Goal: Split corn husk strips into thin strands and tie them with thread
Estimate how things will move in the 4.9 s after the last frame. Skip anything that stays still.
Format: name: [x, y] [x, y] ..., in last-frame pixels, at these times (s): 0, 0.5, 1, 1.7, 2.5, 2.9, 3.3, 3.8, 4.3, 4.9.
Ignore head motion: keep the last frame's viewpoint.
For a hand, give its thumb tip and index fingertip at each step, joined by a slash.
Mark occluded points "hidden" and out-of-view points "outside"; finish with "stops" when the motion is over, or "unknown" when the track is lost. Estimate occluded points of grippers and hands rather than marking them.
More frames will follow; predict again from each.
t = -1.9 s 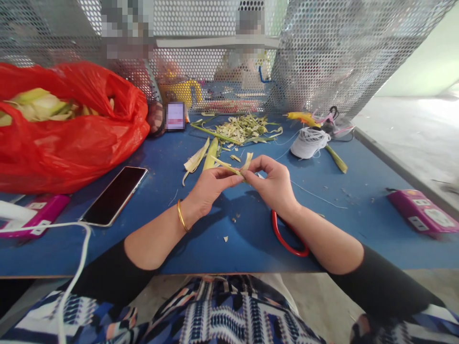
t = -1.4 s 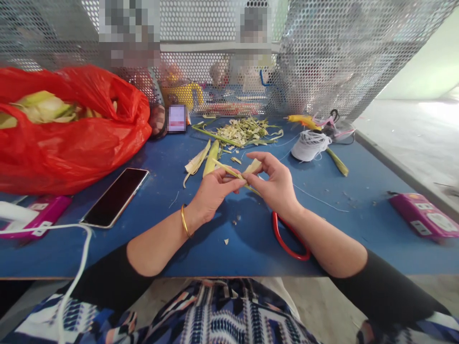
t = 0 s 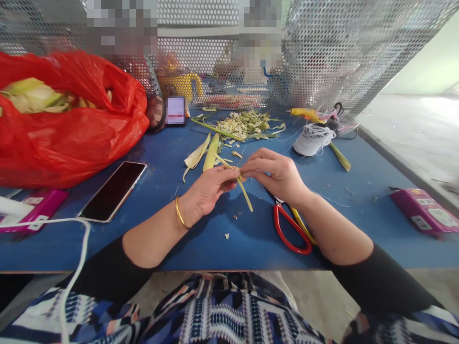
short piece of white thread: [328, 199] [328, 199] [328, 199] [328, 199] [328, 199] [328, 199] [328, 199] [318, 192] [312, 189] [300, 185]
left hand: [244, 172]/[238, 175] [247, 176]/[240, 179] [244, 176]/[237, 178] [246, 181]/[238, 180] [245, 178]/[241, 176] [245, 178]/[239, 177] [247, 179]/[244, 179] [239, 174]/[238, 176] stops
right hand: [246, 171]/[239, 176] [248, 168]/[247, 178] [248, 174]/[241, 182] [249, 175]/[243, 184] [241, 174]/[244, 178] [247, 171]/[245, 178] [244, 175]/[249, 179] [273, 166]/[273, 164] [298, 182]/[299, 185] [286, 178]/[290, 181]

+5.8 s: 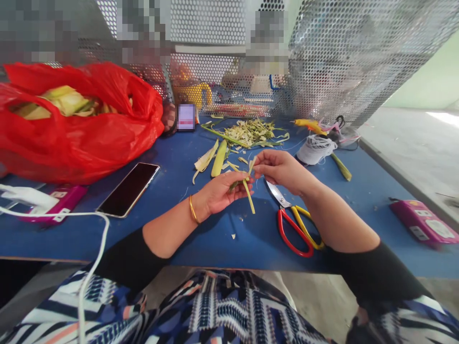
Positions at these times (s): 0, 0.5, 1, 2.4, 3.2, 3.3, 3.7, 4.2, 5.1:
bundle of thin corn husk strips: [245, 181] [244, 182] [244, 172] [237, 174] [239, 173] [244, 179] [236, 165] [247, 176] [250, 186]
short piece of white thread: [254, 172] [253, 179] [251, 175] [245, 176] [248, 175] [252, 177] [249, 176] [259, 177] [254, 177]
left hand: [249, 175]/[250, 176] [252, 183]/[246, 183] [249, 172]/[245, 172] [240, 177]/[240, 176] [243, 179]/[242, 179] [249, 188]/[247, 187] [241, 167]/[239, 165] [252, 178]/[249, 177] [238, 185]/[239, 190]
right hand: [250, 171]/[252, 168] [256, 175]/[254, 183] [244, 174]/[251, 181] [251, 178]/[244, 184] [249, 174]/[246, 182] [252, 173]/[250, 181] [244, 177]/[244, 184] [251, 176]/[253, 182] [251, 180]/[250, 186]

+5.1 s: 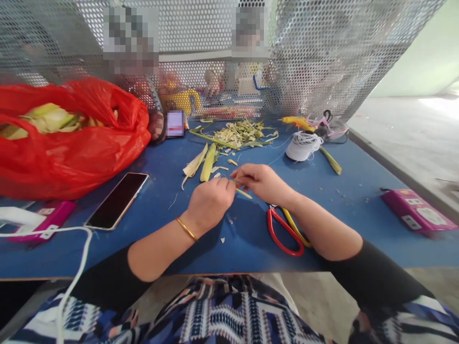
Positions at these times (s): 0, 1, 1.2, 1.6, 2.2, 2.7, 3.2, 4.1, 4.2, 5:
bundle of thin corn husk strips: [237, 188] [227, 205] [230, 208] [233, 210] [234, 211] [235, 210] [235, 208] [231, 205] [232, 205] [229, 201]
short piece of white thread: [234, 180] [228, 194] [231, 193] [234, 195] [236, 195] [236, 197] [235, 197] [233, 193] stops
left hand: [225, 188]/[227, 193] [224, 188]/[221, 197] [233, 186]/[227, 199] [237, 206]/[235, 199] [243, 205]/[239, 202] [241, 199]/[234, 198] [239, 196]/[232, 194] [228, 192]/[231, 195] [228, 191]/[231, 195] [222, 188]/[220, 191]
right hand: [238, 182]/[236, 188] [238, 201]/[237, 210] [236, 201]/[235, 210] [236, 198]/[235, 206] [230, 189]/[238, 199] [238, 197]/[235, 200] [238, 199]/[239, 203] [237, 196]/[229, 196] [236, 195]/[229, 196] [246, 201]/[245, 206]

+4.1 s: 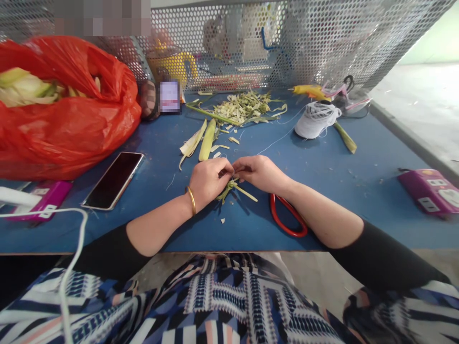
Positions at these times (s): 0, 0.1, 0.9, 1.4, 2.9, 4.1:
bundle of thin corn husk strips: [232, 186] [233, 186] [230, 182] [226, 176] [229, 182] [227, 167]
short piece of white thread: [234, 173] [234, 173] [234, 174] [226, 166] [230, 170] [233, 157]
left hand: [229, 172]/[232, 176] [229, 171]/[232, 176] [222, 168]/[221, 171] [220, 164]/[216, 168] [227, 165]/[221, 169] [240, 153]/[234, 166]
right hand: [238, 176]/[230, 176] [238, 176]/[230, 177] [248, 181]/[246, 187] [231, 167]/[239, 171] [231, 170]/[236, 174] [236, 153]/[241, 158]

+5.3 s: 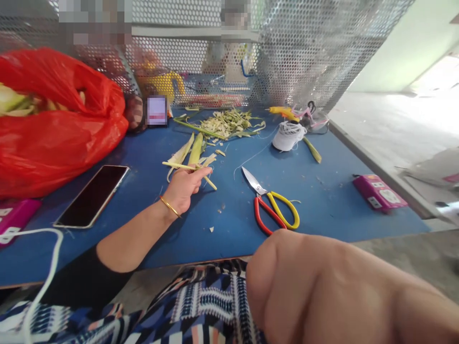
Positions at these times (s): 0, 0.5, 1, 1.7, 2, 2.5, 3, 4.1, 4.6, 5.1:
bundle of thin corn husk strips: [197, 169] [199, 170] [197, 167] [193, 161] [192, 162] [191, 161] [190, 163] [192, 161] [201, 156] [204, 161]
scissors with red and yellow handles: [265, 198] [265, 198] [265, 198] [271, 199] [258, 211] [233, 211] [227, 206] [267, 191] [261, 192] [261, 192]
left hand: [213, 168]/[205, 174] [214, 168]/[207, 175] [214, 168]/[204, 172] [209, 162]/[203, 167] [208, 163]/[203, 165] [206, 161]/[200, 164] [208, 162]/[200, 166] [211, 157]/[196, 161] [226, 151]/[208, 159] [225, 156]/[212, 162]

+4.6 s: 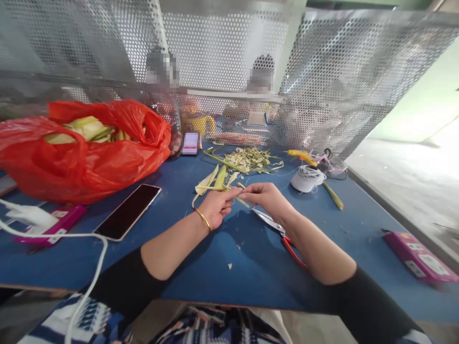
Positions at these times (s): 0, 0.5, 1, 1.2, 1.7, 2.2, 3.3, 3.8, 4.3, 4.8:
bundle of thin corn husk strips: [229, 190] [231, 195] [236, 193] [233, 189] [227, 183] [228, 170] [237, 178] [237, 173] [236, 168] [237, 168]
scissors with red and yellow handles: [283, 234] [283, 234] [283, 234] [286, 232] [293, 218] [272, 187] [263, 195] [269, 189] [275, 190] [275, 194]
left hand: [251, 189]/[235, 193] [250, 192]/[237, 197] [242, 186]/[239, 194] [239, 183]/[236, 189] [234, 178]/[231, 183] [236, 165]/[229, 170] [241, 175]/[240, 179] [244, 172]/[243, 174] [241, 174]/[237, 168] [240, 178]/[239, 172]
right hand: [233, 193]/[241, 198] [233, 198]/[242, 203] [274, 196]/[275, 187] [297, 239]/[289, 228] [285, 231]/[278, 211] [259, 196]/[260, 190] [253, 203]/[255, 205] [257, 197]/[259, 191] [265, 197]/[265, 188] [266, 200]/[266, 189]

